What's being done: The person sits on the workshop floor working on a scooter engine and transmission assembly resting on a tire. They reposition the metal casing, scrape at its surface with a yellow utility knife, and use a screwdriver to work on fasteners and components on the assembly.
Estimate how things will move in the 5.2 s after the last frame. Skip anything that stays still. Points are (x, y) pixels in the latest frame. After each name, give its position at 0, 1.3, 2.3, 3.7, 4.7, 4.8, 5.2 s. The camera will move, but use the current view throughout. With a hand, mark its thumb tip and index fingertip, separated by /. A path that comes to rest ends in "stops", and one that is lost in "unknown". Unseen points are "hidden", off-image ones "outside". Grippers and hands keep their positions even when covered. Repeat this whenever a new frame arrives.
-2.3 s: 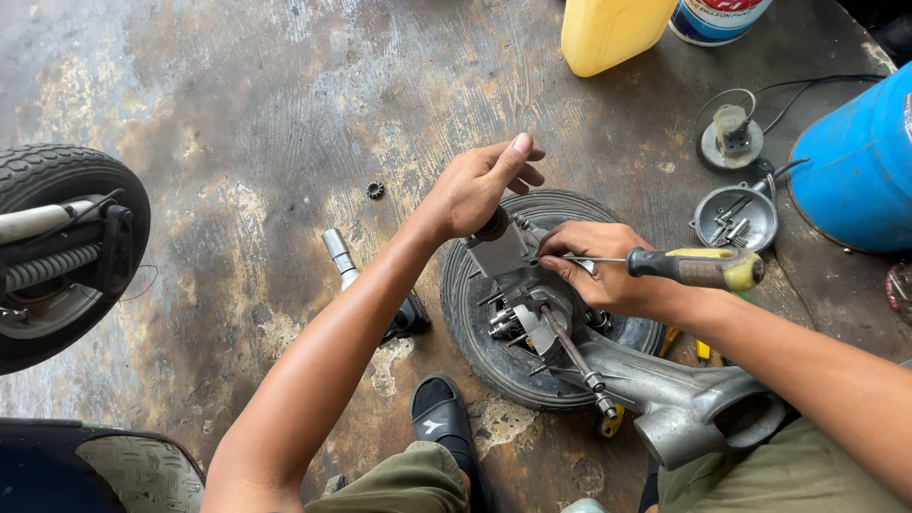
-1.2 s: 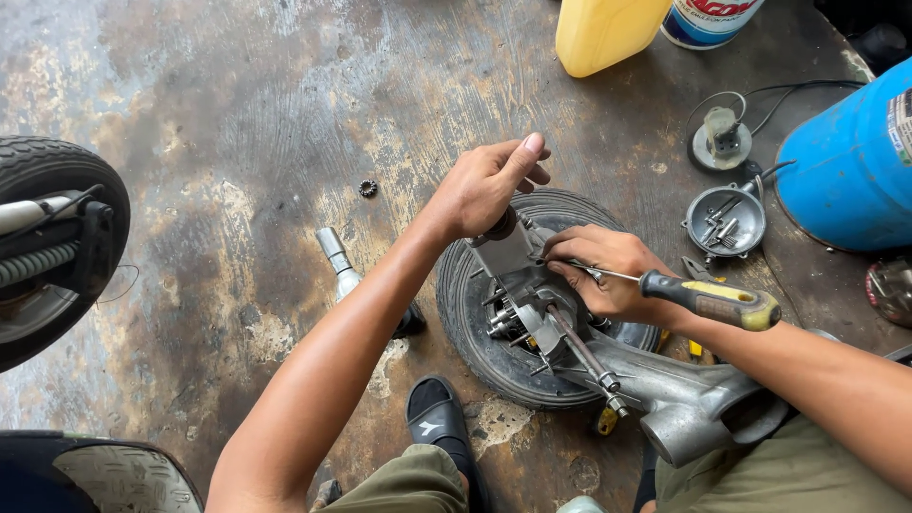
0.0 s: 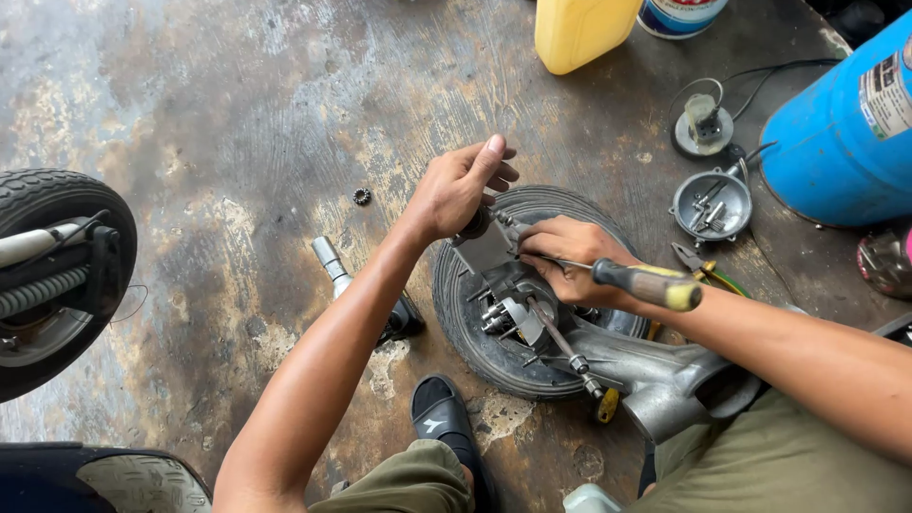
screwdriver with yellow and black handle: (617, 275) (628, 263) (609, 271) (605, 253) (615, 235) (605, 241) (611, 243)

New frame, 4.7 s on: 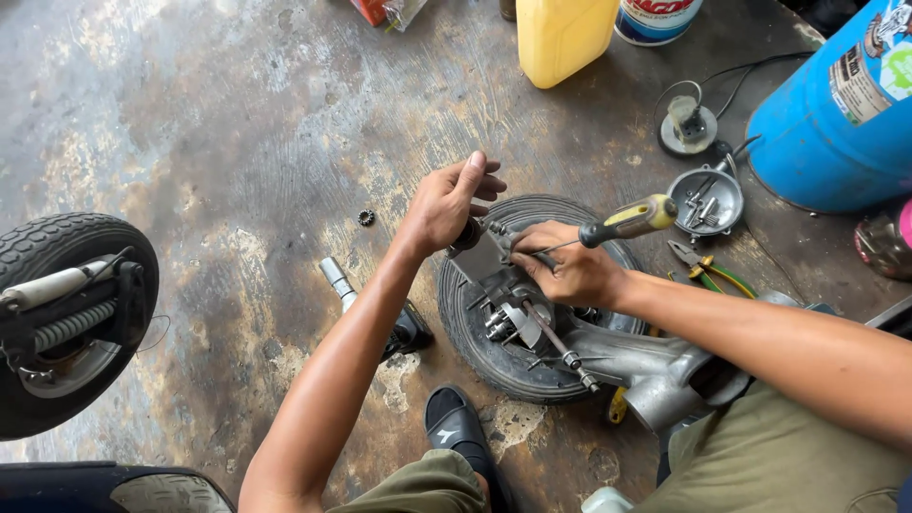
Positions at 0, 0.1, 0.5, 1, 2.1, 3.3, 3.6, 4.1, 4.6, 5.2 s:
screwdriver with yellow and black handle: (600, 232) (591, 239) (596, 240) (614, 228) (596, 175) (597, 192) (599, 226) (584, 204) (589, 208) (572, 194)
right hand: (511, 256)/(512, 254) (507, 258)/(509, 257) (509, 256)/(512, 255) (523, 239)/(523, 238) (516, 243)/(520, 237) (518, 248)/(525, 247) (519, 251)/(526, 250) (517, 245)/(522, 243) (521, 232)/(518, 229) (525, 245)/(514, 245)

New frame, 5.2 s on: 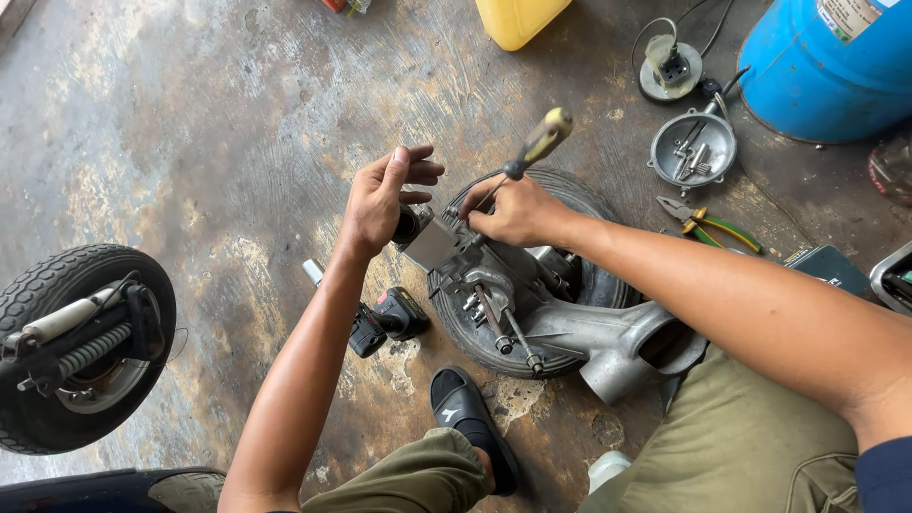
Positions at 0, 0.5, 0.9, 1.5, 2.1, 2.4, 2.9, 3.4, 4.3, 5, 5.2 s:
screwdriver with yellow and black handle: (519, 164) (513, 170) (528, 176) (507, 190) (530, 152) (558, 184) (565, 183) (567, 174) (569, 144) (556, 141) (554, 141)
right hand: (476, 223)/(467, 224) (474, 225)/(467, 223) (477, 219)/(470, 218) (472, 213)/(468, 214) (482, 224)/(474, 222) (485, 229)/(474, 228) (483, 227)/(475, 232) (486, 225)/(478, 230) (495, 214)/(485, 216) (488, 216)/(482, 216) (486, 218)/(480, 217)

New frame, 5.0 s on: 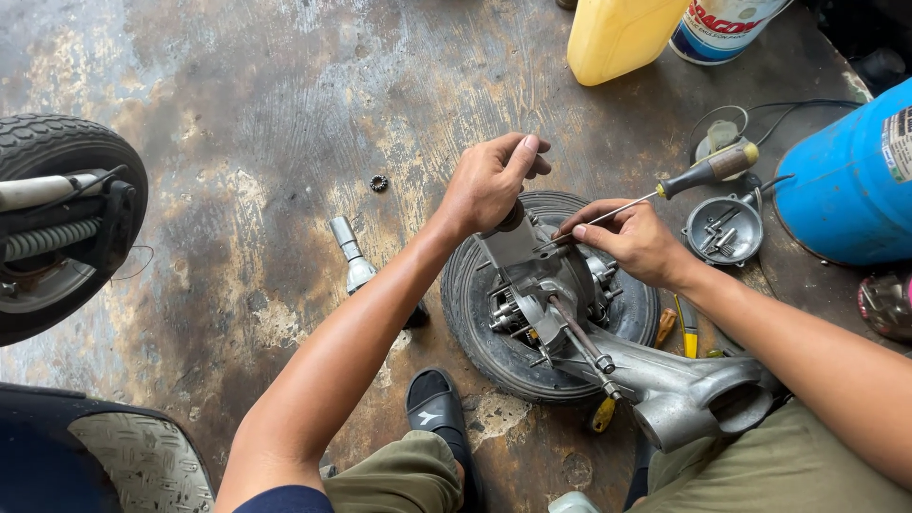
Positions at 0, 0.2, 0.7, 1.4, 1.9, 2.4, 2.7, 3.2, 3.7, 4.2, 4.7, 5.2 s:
screwdriver with yellow and black handle: (671, 187) (670, 187) (667, 175) (664, 175) (659, 180) (662, 154) (660, 155) (660, 157) (654, 162) stops
left hand: (529, 140)/(544, 149) (530, 139)/(546, 149) (531, 139)/(547, 148) (531, 138)/(548, 146) (530, 138)/(548, 146) (529, 134)/(547, 144) (531, 133)/(548, 144) (529, 131)/(550, 140) (537, 150)/(546, 135) (523, 248)/(523, 242) stops

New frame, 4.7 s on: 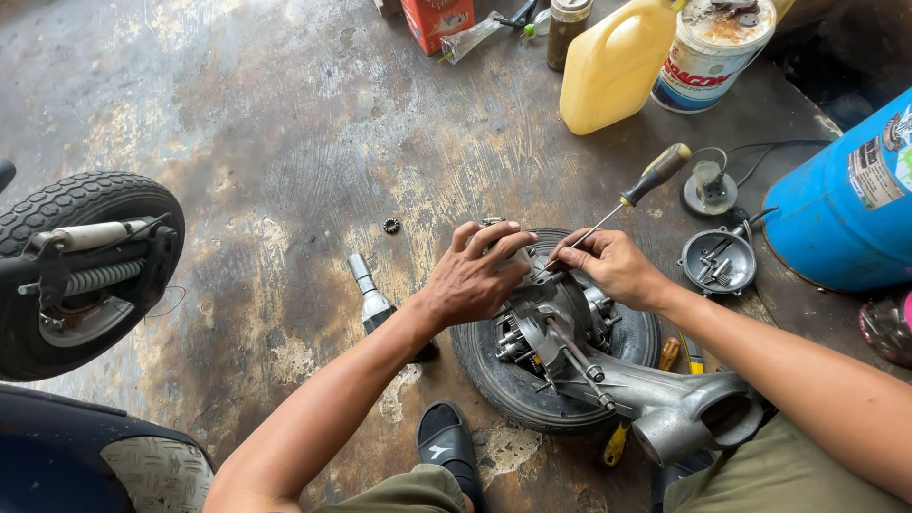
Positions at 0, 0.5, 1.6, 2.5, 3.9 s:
screwdriver with yellow and black handle: (631, 197) (632, 195) (630, 205) (628, 200) (653, 177)
right hand: (558, 253)/(551, 252) (561, 251)/(554, 250) (553, 264)/(547, 262) (553, 264)/(549, 263) (585, 232)/(577, 235)

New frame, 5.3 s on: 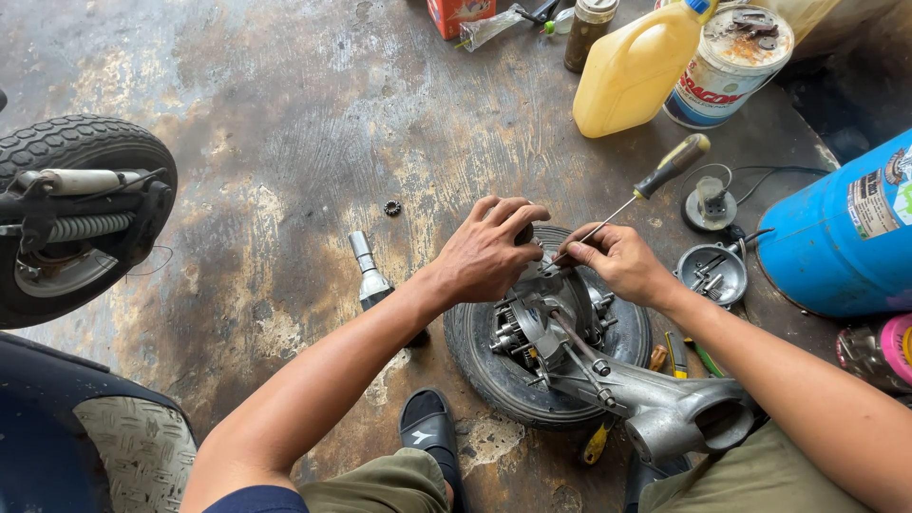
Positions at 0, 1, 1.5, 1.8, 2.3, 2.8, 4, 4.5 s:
screwdriver with yellow and black handle: (646, 188) (636, 274) (612, 290) (611, 277) (611, 278) (624, 255) (656, 222) (656, 205)
left hand: (521, 262)/(531, 250) (524, 262)/(538, 245) (524, 262)/(542, 245) (525, 261)/(543, 244) (522, 260)/(541, 245) (515, 252)/(543, 211) (520, 250)/(518, 198) (516, 249)/(516, 200)
right hand: (569, 247)/(561, 247) (560, 274)/(559, 270) (563, 273)/(558, 269) (561, 272)/(559, 267) (561, 270)/(561, 267) (566, 265)/(564, 263) (572, 262)/(562, 264) (570, 255)/(562, 258)

